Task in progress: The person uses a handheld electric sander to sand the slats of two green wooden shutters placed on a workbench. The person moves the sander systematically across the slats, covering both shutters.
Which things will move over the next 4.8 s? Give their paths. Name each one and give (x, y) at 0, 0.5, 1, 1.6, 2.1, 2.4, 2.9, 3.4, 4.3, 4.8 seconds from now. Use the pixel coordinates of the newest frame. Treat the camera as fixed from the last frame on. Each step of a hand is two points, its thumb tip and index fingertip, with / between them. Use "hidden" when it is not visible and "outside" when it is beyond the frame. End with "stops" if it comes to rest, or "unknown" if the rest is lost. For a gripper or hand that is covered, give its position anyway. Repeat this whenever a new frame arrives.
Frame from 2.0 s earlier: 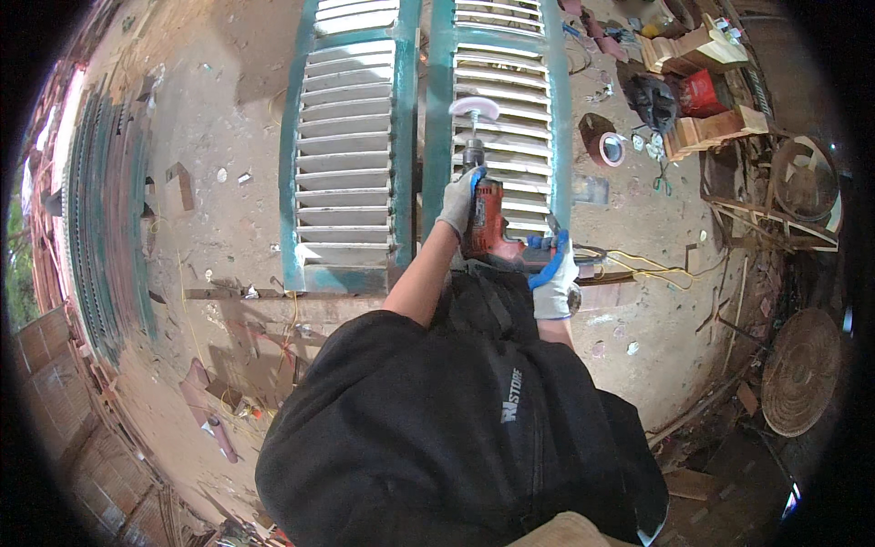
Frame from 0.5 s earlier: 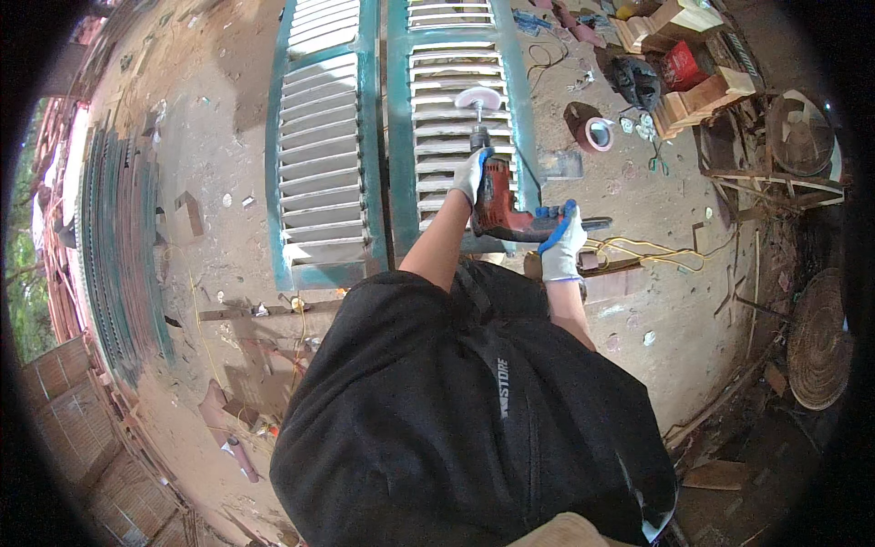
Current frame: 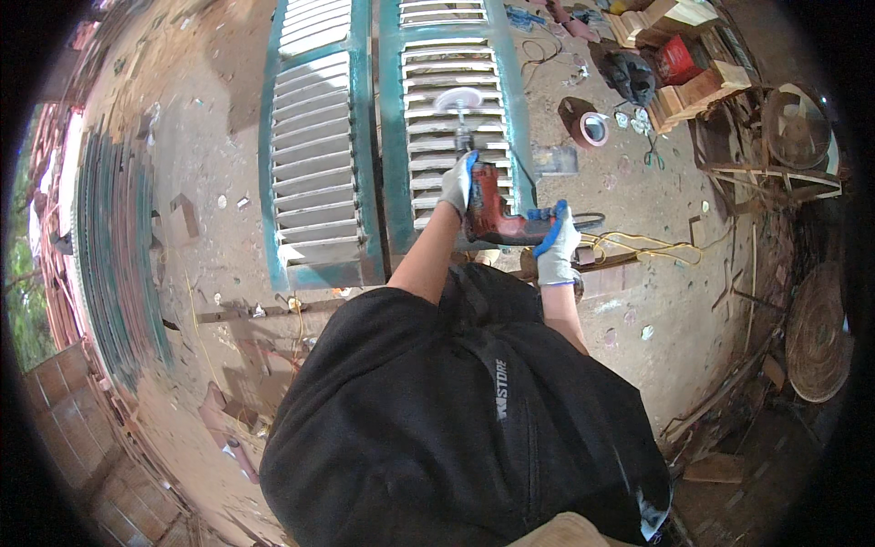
red corded drill with sanding disc: (483, 202) (499, 199) (502, 187) (453, 173) (442, 159) (432, 162) (427, 165) (422, 163) (438, 181) (463, 178)
left hand: (472, 151)/(481, 161) (497, 151)/(500, 167) (495, 138)/(500, 150) (443, 128)/(452, 128) (430, 115)/(439, 125) (422, 118)/(432, 128) (410, 123)/(423, 134) (404, 124)/(420, 133) (421, 136)/(430, 143) (455, 131)/(463, 142)
right hand: (560, 203)/(555, 211) (571, 223)/(563, 230) (582, 202)/(572, 212) (542, 179)/(531, 189) (522, 154)/(514, 166) (511, 151)/(503, 163) (508, 147)/(500, 156) (502, 143)/(498, 156) (518, 168)/(512, 180) (545, 173)/(538, 182)

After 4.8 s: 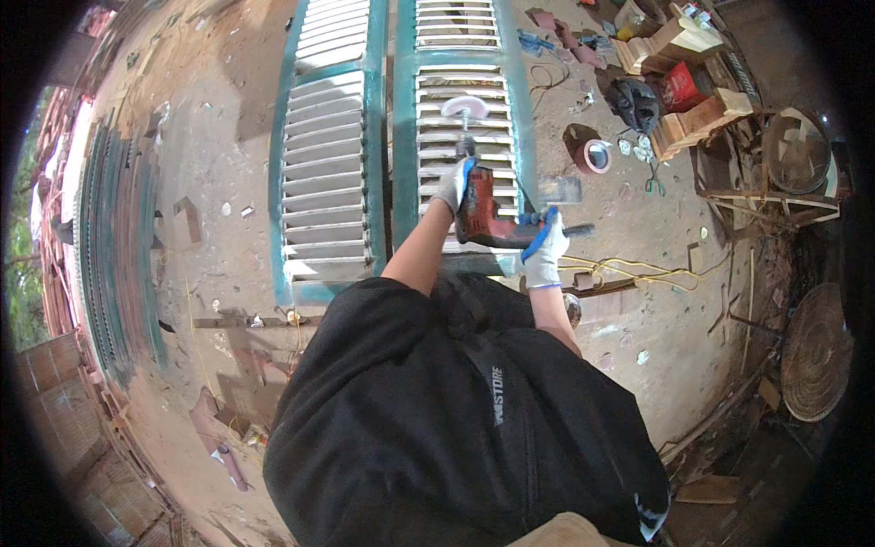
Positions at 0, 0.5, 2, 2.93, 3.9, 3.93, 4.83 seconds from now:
red corded drill with sanding disc: (476, 205) (491, 189) (504, 206) (454, 187) (462, 267) (461, 279) (348, 498)
left hand: (468, 158)/(476, 169) (485, 147)/(488, 157) (498, 160)/(503, 168) (448, 145)/(457, 152) (423, 244)/(448, 224) (418, 258)/(443, 235) (326, 505)/(322, 486)
right hand: (555, 204)/(547, 212) (566, 195)/(558, 204) (584, 215)/(577, 226) (535, 176)/(528, 185) (589, 238)/(579, 242) (578, 244)/(572, 248) (364, 455)/(364, 445)

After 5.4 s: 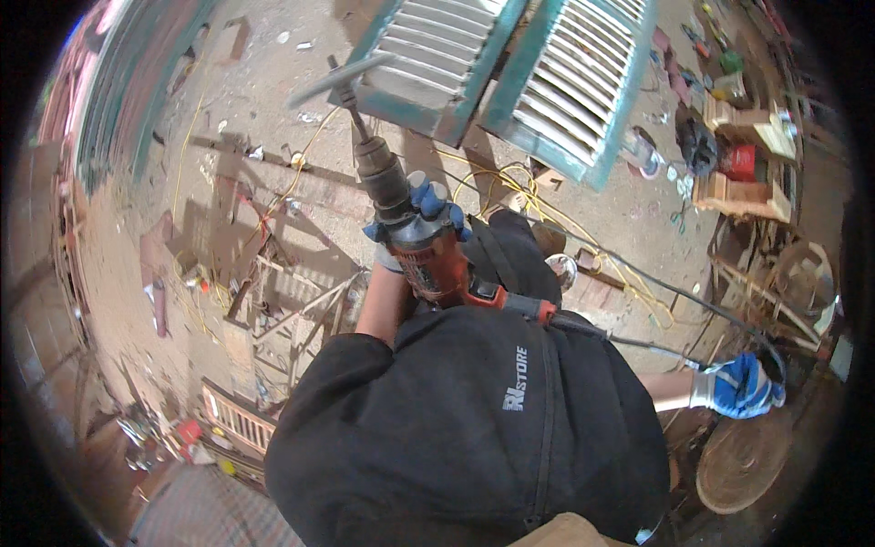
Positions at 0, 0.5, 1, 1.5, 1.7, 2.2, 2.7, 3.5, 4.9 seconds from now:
red corded drill with sanding disc: (428, 254) (630, 146) (695, 99) (647, 58) (639, 44) (661, 54) (633, 28) (643, 55) (668, 73)
left hand: (372, 243)/(412, 204) (601, 107)/(617, 102) (697, 61)/(706, 82) (651, 33)/(657, 49) (640, 24)/(645, 34) (666, 32)/(665, 41) (632, 13)/(634, 20) (638, 32)/(639, 39) (674, 50)/(672, 61)
right hand: (771, 398)/(777, 396) (738, 248)/(731, 239) (756, 203)/(750, 167) (697, 110)/(690, 107) (691, 90)/(685, 90) (708, 98)/(701, 98) (692, 62)/(687, 64) (699, 90)/(693, 91) (711, 119)/(705, 118)

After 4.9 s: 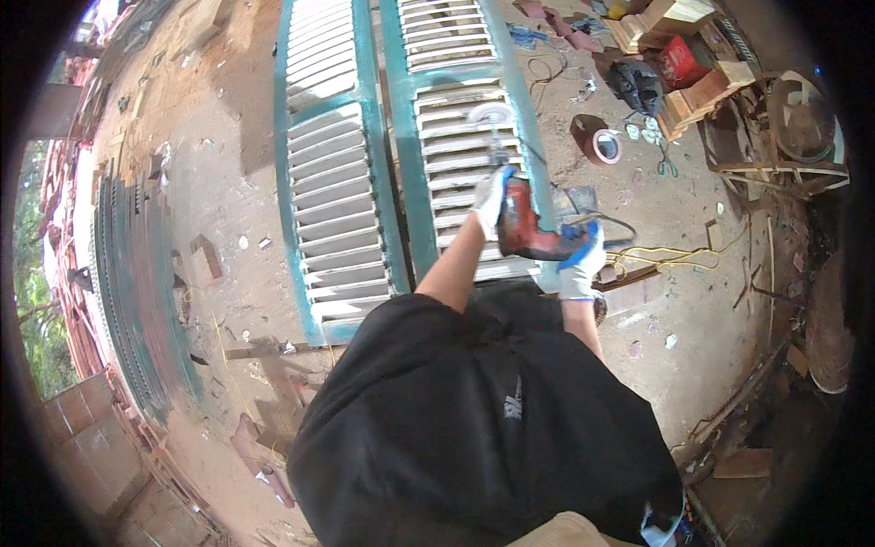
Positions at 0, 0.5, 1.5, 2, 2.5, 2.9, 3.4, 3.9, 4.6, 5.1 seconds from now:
red corded drill with sanding disc: (515, 216) (531, 228) (451, 222) (496, 230) (461, 189) (444, 191) (448, 198) (444, 210) (502, 191) (511, 183)
left hand: (509, 170)/(516, 181) (518, 181)/(522, 191) (447, 171)/(455, 179) (479, 179)/(484, 180) (454, 144)/(463, 153) (434, 147)/(444, 150) (425, 158)/(436, 162) (425, 165)/(433, 170) (494, 146)/(498, 156) (504, 140)/(506, 151)
right hand: (593, 225)/(586, 226) (605, 225)/(599, 228) (528, 212)/(521, 217) (579, 220)/(572, 219) (535, 176)/(533, 183) (516, 177)/(511, 184) (520, 176)/(517, 183) (519, 189)/(517, 198) (578, 195)/(572, 199) (586, 185)/(582, 192)

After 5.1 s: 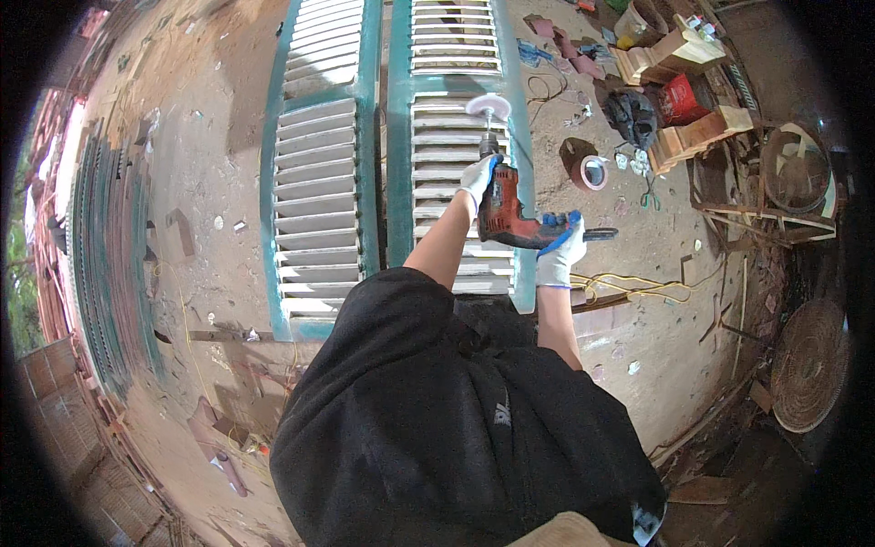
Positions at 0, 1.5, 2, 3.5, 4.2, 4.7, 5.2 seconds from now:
red corded drill with sanding disc: (499, 202) (467, 210) (470, 171) (473, 175) (495, 182) (494, 170) (494, 161)
left hand: (496, 157)/(497, 168) (451, 162)/(459, 165) (466, 127)/(477, 139) (456, 132)/(468, 144) (486, 136)/(487, 153) (485, 125)/(487, 142) (491, 115)/(502, 130)
right hand: (575, 212)/(571, 219) (549, 207)/(543, 213) (549, 169)/(543, 177) (545, 165)/(540, 172) (566, 188)/(562, 197) (567, 169)/(562, 177) (573, 156)/(569, 163)

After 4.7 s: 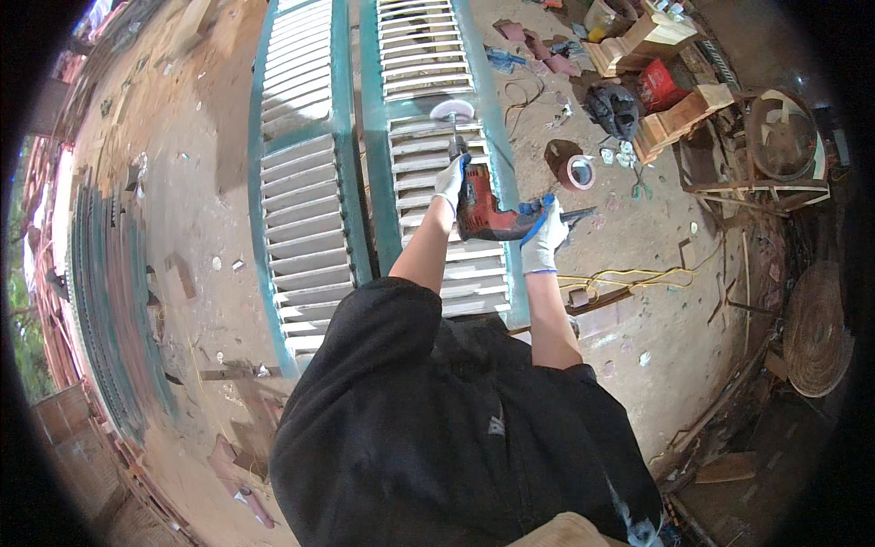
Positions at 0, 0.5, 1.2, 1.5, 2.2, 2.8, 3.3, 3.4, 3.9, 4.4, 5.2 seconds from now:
red corded drill with sanding disc: (476, 201) (475, 192) (478, 213) (454, 212) (419, 188) (427, 327) (488, 419) (493, 428) (409, 510) outside (211, 495)
left hand: (464, 154)/(468, 170) (469, 144)/(481, 158) (466, 162)/(471, 174) (438, 161)/(445, 170) (413, 145)/(421, 156) (408, 279)/(421, 274) (456, 395)/(466, 383) (460, 412)/(472, 399) (379, 506)/(385, 494) outside (201, 489)/(202, 487)
right hand: (549, 195)/(545, 203) (554, 182)/(551, 188) (555, 214)/(552, 221) (532, 202)/(527, 210) (496, 177)/(490, 185) (525, 315)/(514, 323) (608, 378)/(597, 370) (589, 356)/(588, 343) (476, 446)/(465, 433) (326, 528)/(315, 518) (189, 443)/(187, 436)

